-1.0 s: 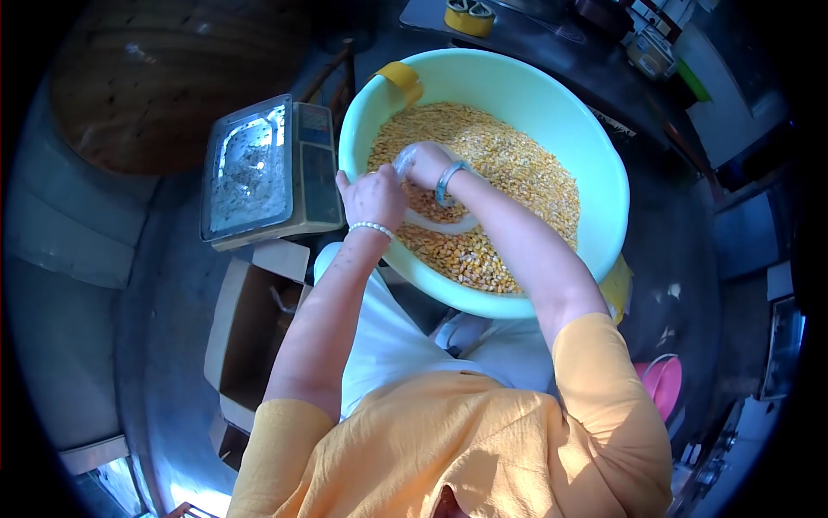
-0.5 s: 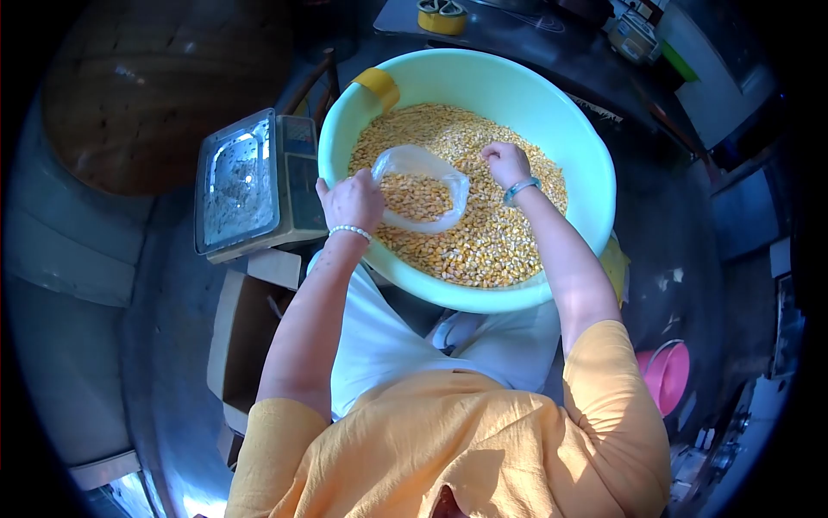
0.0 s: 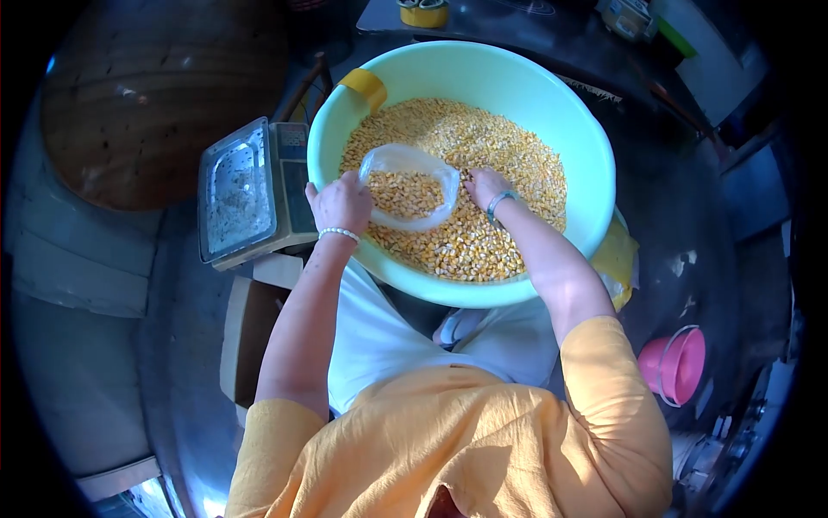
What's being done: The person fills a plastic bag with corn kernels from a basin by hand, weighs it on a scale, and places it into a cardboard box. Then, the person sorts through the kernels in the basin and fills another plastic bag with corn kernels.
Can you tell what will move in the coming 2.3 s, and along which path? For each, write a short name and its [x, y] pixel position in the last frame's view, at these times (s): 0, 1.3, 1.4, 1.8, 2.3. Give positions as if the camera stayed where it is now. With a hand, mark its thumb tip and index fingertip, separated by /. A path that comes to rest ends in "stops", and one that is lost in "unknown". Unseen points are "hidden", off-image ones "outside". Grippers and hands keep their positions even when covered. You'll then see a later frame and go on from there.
handful of corn kernels: [470, 179] [411, 170] [403, 169] hidden hidden
right hand: [467, 184]/[474, 179] [399, 173]/[410, 179] [392, 171]/[403, 173] [413, 160]/[412, 165] [438, 209]/[426, 216]

